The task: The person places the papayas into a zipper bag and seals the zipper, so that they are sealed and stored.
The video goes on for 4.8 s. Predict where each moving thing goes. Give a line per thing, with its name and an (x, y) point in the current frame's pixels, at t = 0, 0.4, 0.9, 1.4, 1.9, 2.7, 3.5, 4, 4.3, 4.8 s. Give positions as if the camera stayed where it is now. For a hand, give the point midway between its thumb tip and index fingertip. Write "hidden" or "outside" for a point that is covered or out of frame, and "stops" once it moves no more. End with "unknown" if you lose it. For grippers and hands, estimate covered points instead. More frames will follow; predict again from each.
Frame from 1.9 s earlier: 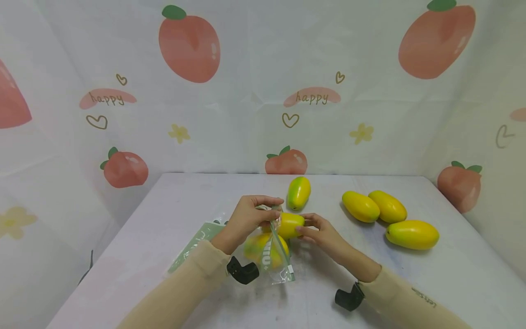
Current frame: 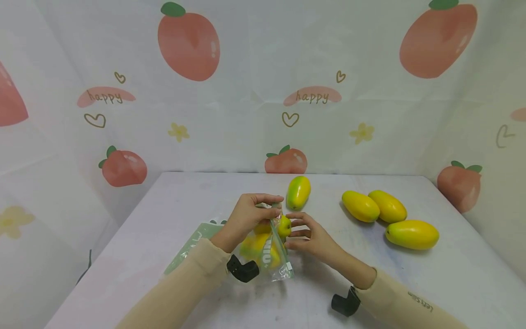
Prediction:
right hand: (283, 231) (282, 233) (281, 236) (281, 234) (287, 233) (293, 234) (303, 205) (307, 190) (304, 189) (299, 188)

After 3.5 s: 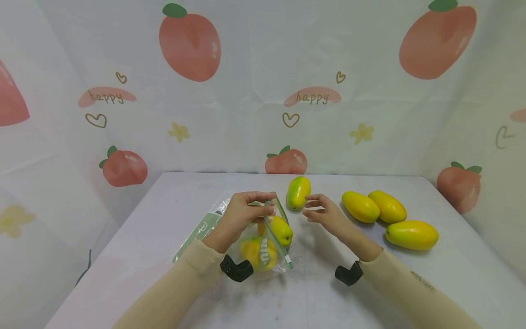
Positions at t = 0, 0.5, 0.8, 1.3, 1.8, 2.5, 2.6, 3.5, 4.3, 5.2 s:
clear and green zipper bag: (242, 239) (242, 239) (242, 239) (243, 239) (243, 240) (243, 240) (243, 240) (242, 240) (241, 238) (232, 236)
yellow papaya: (259, 253) (259, 253) (259, 253) (259, 253) (259, 253) (259, 253) (259, 253) (259, 253) (252, 253) (243, 249)
yellow papaya: (277, 230) (277, 230) (277, 230) (277, 230) (277, 230) (277, 230) (277, 230) (277, 230) (272, 234) (263, 238)
yellow-green papaya: (298, 193) (298, 193) (299, 194) (297, 193) (298, 193) (305, 181) (308, 181) (313, 220) (309, 243) (301, 238)
right hand: (303, 205) (307, 191) (304, 189) (299, 188) (298, 189) (307, 179) (310, 179) (315, 220) (308, 243) (301, 237)

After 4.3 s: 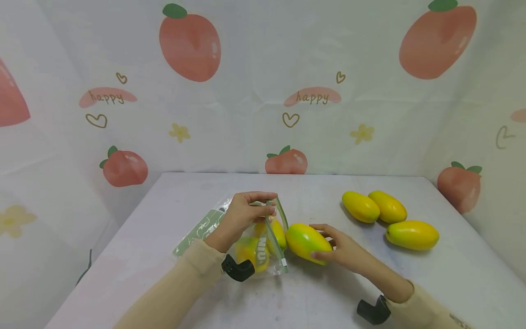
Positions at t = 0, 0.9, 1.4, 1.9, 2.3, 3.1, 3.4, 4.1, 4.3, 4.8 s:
clear and green zipper bag: (241, 238) (232, 236) (234, 235) (231, 234) (229, 233) (229, 233) (234, 232) (237, 229) stops
yellow papaya: (252, 253) (243, 249) stops
yellow papaya: (272, 234) (263, 238) stops
yellow-green papaya: (309, 243) (301, 238) (301, 239) (298, 240) (297, 240) (295, 234) (291, 229) (283, 225) (282, 223) (279, 219)
right hand: (308, 243) (301, 237) (300, 237) (297, 237) (295, 237) (296, 229) (291, 226) (285, 220) stops

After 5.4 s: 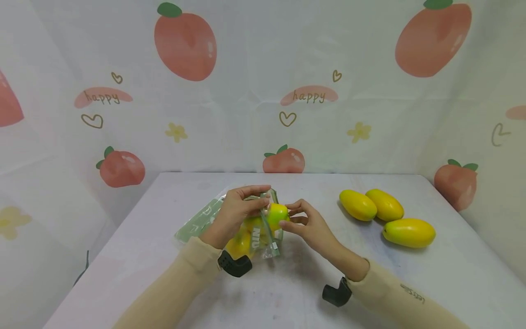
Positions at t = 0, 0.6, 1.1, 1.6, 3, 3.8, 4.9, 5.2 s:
clear and green zipper bag: (234, 224) (233, 223) (231, 221) (229, 218) (226, 216) (227, 217) (235, 223) (237, 225)
yellow-green papaya: (273, 218) (271, 216) (270, 217) (269, 217) (262, 217) (259, 217) (255, 217) (255, 215)
right hand: (280, 217) (281, 219) (279, 219) (275, 217) (273, 219) (270, 217) stops

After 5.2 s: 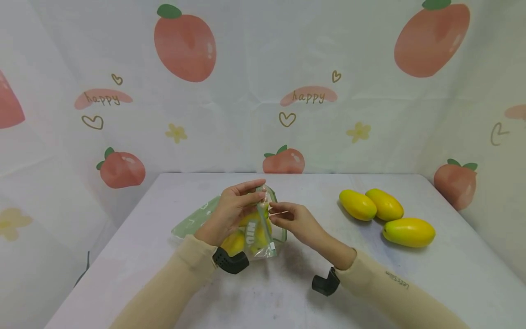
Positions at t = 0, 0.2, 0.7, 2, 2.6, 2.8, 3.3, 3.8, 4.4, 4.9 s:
yellow papaya: (358, 205) (358, 205) (358, 205) (358, 205) (354, 206) (348, 208) (338, 216) (318, 215) (293, 216) (285, 220)
right hand: (268, 215) (272, 212) (288, 205) (355, 182) (349, 195) (342, 200) (331, 211) (314, 211) (291, 216) (280, 219)

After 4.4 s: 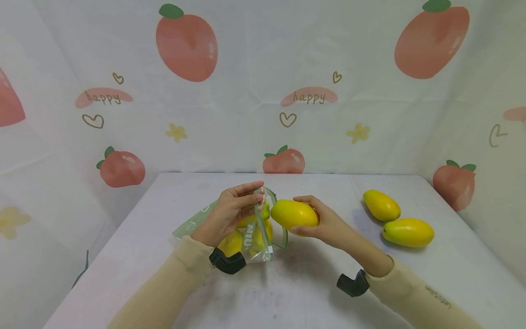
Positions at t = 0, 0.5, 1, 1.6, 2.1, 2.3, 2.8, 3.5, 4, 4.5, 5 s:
yellow papaya: (294, 216) (287, 219) (279, 221) (273, 222) (269, 220) (267, 219) (266, 217) (266, 216) (261, 217) (260, 217) (257, 217)
right hand: (292, 215) (281, 218) (275, 222) (275, 220) (274, 216) (273, 216) (272, 213) (271, 212) (272, 219) (270, 218) (267, 217)

